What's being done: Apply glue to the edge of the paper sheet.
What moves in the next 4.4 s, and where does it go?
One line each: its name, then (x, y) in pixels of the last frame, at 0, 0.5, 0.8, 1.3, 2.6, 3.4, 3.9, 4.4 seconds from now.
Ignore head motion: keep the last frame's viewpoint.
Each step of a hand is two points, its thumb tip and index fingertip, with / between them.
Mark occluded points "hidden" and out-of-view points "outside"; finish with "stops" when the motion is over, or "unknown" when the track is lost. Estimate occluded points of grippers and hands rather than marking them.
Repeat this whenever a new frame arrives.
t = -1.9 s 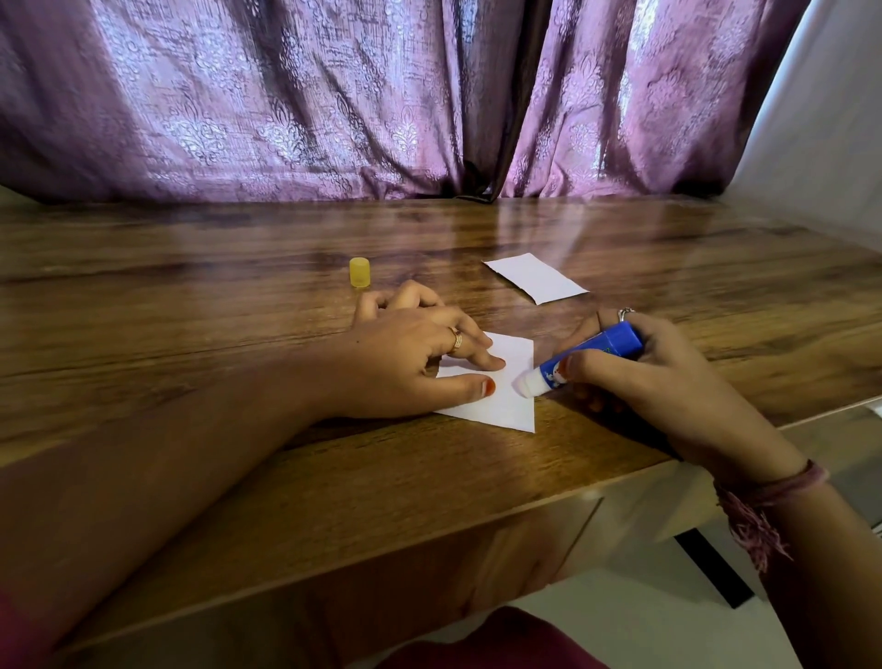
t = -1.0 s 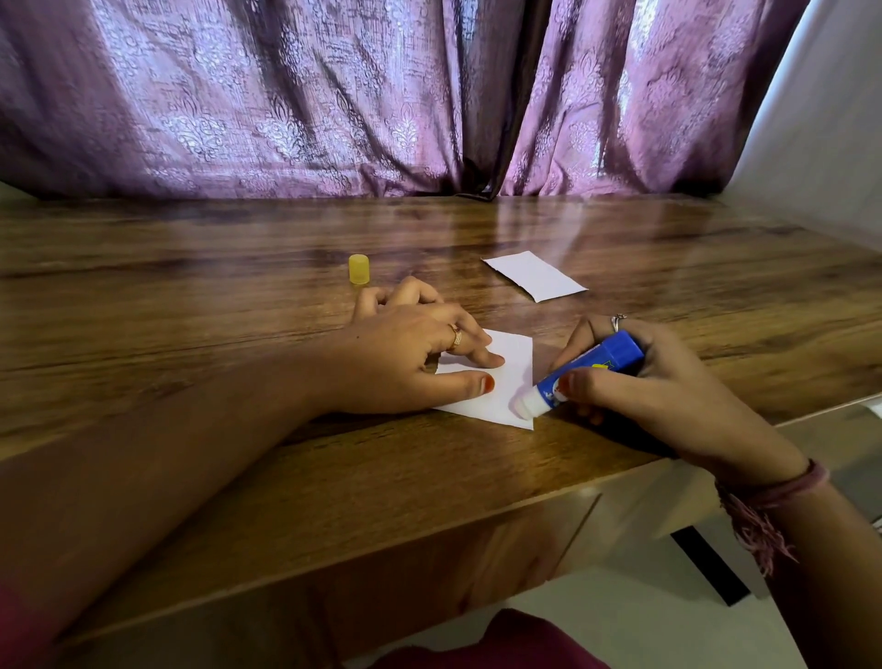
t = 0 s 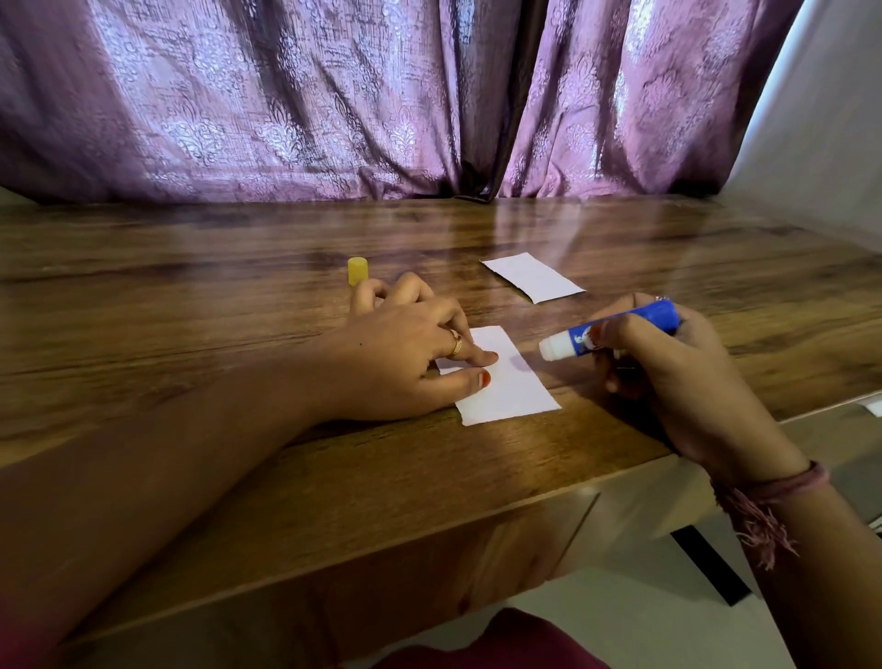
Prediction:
blue glue stick: (608, 330) (616, 311) (595, 321) (593, 328) (588, 346) (587, 363) stops
left hand: (492, 370)/(501, 358) (497, 359)/(520, 343) (487, 371)/(526, 369) (473, 357)/(547, 341) (471, 360)/(527, 326) (463, 375)/(511, 360) (467, 369)/(527, 356) (464, 373)/(507, 344)
right hand: (588, 330)/(611, 347) (595, 307)/(597, 312) (572, 317)/(581, 341) (567, 324)/(576, 351) (565, 349)/(584, 364) (557, 365)/(577, 375) stops

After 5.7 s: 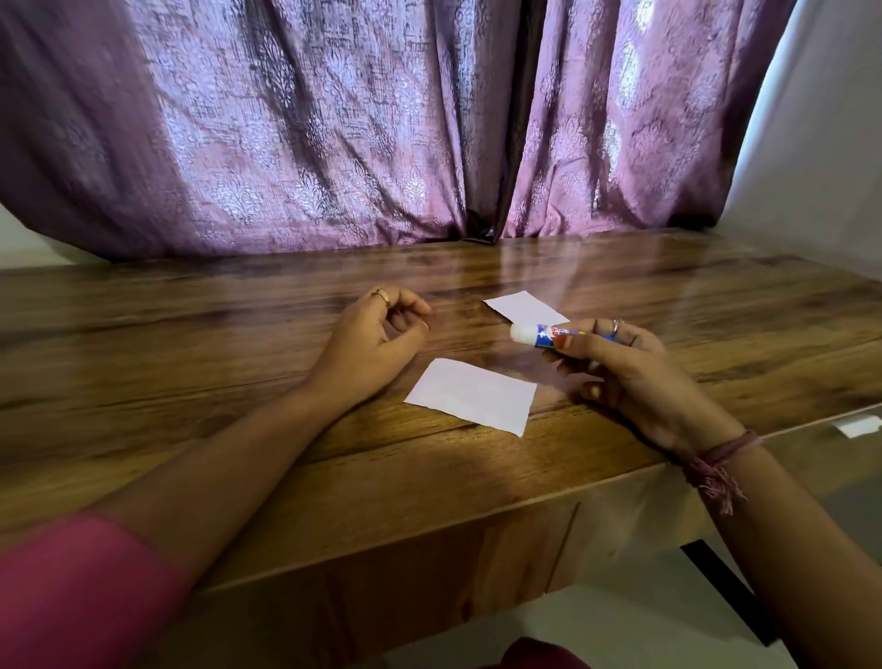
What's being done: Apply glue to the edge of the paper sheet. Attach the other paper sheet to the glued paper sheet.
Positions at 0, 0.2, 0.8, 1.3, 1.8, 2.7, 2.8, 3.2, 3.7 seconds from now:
blue glue stick: (562, 338) (552, 343) (452, 282) (415, 298) stops
white paper sheet: (525, 309) (525, 309) (525, 309) (525, 309) (525, 309) (525, 313) (524, 314) (526, 308) (565, 342)
left hand: (422, 325)/(429, 314) (369, 303)/(373, 295) (358, 303)/(362, 298) (361, 304)/(366, 302) (363, 305)/(369, 303) (380, 315)/(384, 317) (380, 315)/(384, 319) (377, 321)/(386, 318) (443, 414)/(450, 402)
right hand: (559, 343)/(550, 344) (543, 351)/(547, 335) (450, 300)/(446, 277) (413, 318)/(408, 294) (431, 333)/(418, 300) (518, 317)/(558, 311) (517, 322)/(555, 311) (523, 330)/(544, 299) (563, 366)/(575, 327)

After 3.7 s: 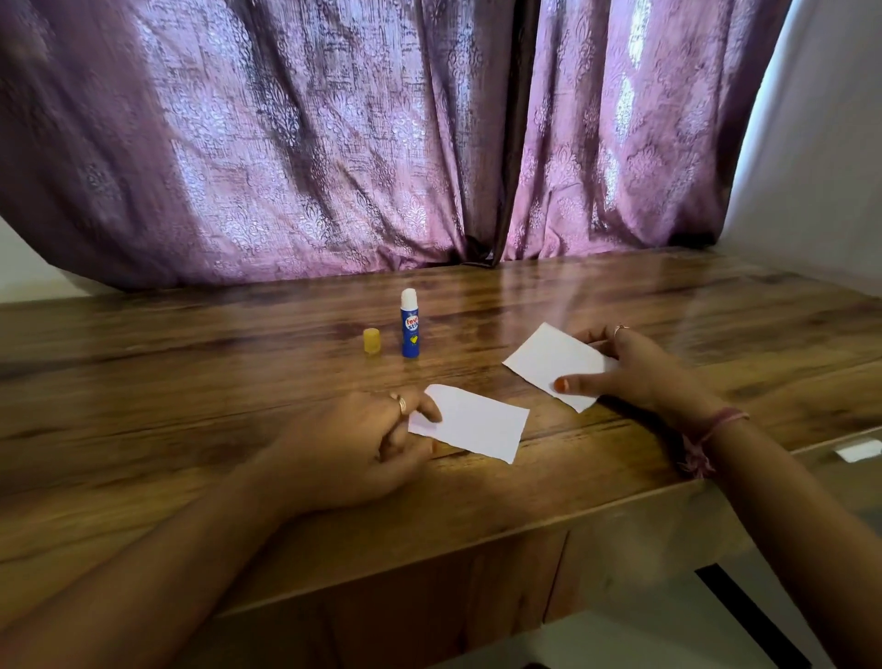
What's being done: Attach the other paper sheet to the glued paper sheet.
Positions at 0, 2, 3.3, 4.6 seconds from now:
white paper sheet: (558, 366) (369, 371) (376, 426) (383, 421)
left hand: (432, 441)/(440, 428) (387, 408)/(394, 407) (374, 415)/(401, 402) (376, 424)/(406, 407)
right hand: (556, 390)/(568, 350) (465, 378)/(440, 359) (452, 420)/(437, 428) (457, 427)/(447, 429)

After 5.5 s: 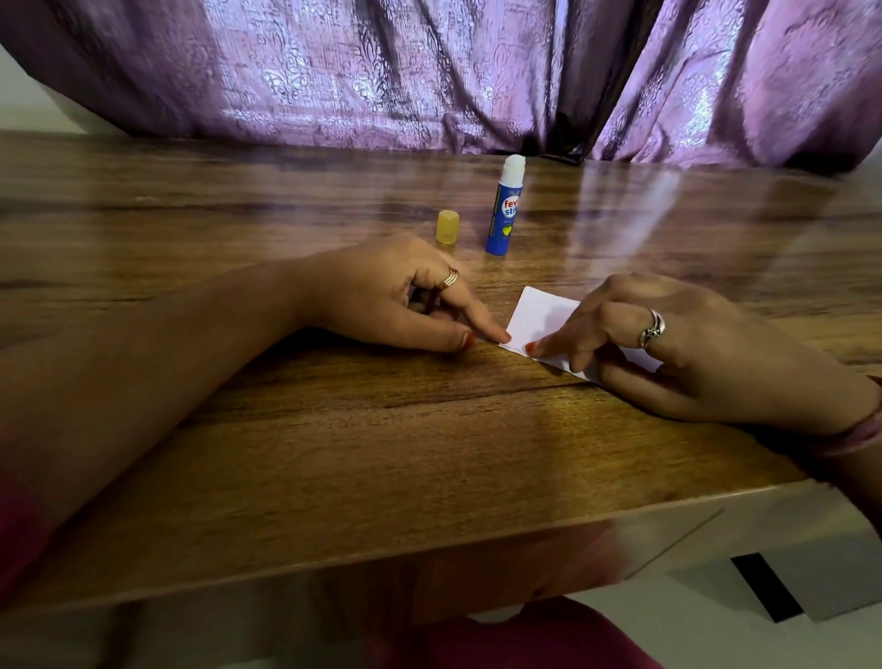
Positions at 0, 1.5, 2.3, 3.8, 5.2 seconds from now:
white paper sheet: (560, 324) (589, 328) (585, 331) stops
left hand: (473, 338)/(513, 329) (499, 328)/(515, 341) (494, 329)/(514, 343) (484, 329)/(512, 335) (483, 327)/(517, 337)
right hand: (584, 352)/(556, 354) (639, 358)/(616, 327) (639, 371)/(636, 327) (635, 384)/(638, 340) (640, 383)/(645, 355)

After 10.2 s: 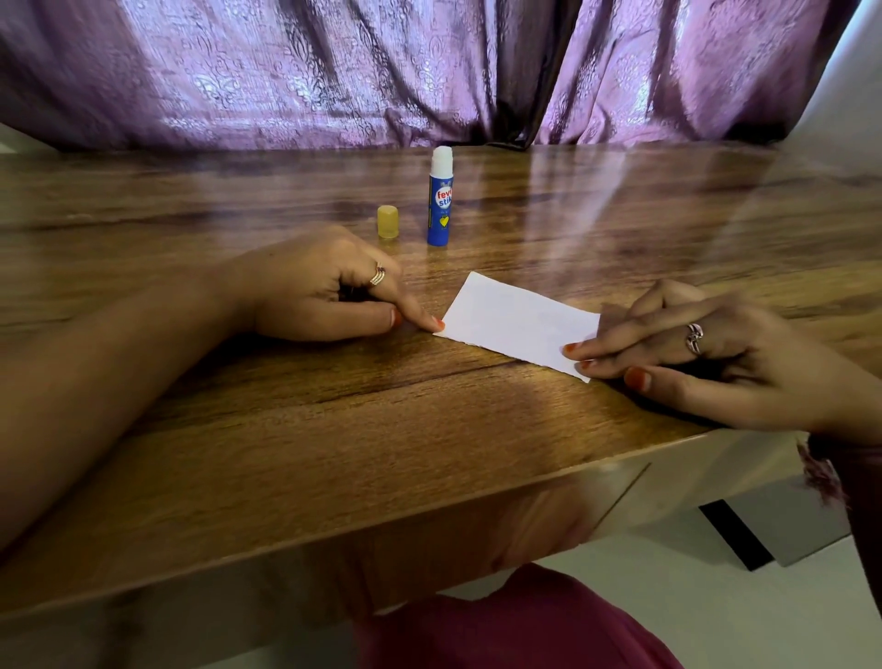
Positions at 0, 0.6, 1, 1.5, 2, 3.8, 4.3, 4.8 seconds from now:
white paper sheet: (520, 323) (524, 315) (524, 312) (526, 313) (525, 313) (566, 318) (573, 313) (560, 321)
left hand: (416, 309)/(453, 314) (588, 436)/(607, 373) (607, 456)/(597, 358) (616, 472)/(598, 357) (598, 475)/(590, 350) (577, 456)/(608, 365) (586, 474)/(603, 358) (585, 469)/(598, 357)
right hand: (621, 374)/(585, 360) (628, 379)/(585, 362) (643, 371)/(586, 347) (644, 381)/(583, 355) (656, 310)/(593, 317) (661, 389)/(592, 368) unknown

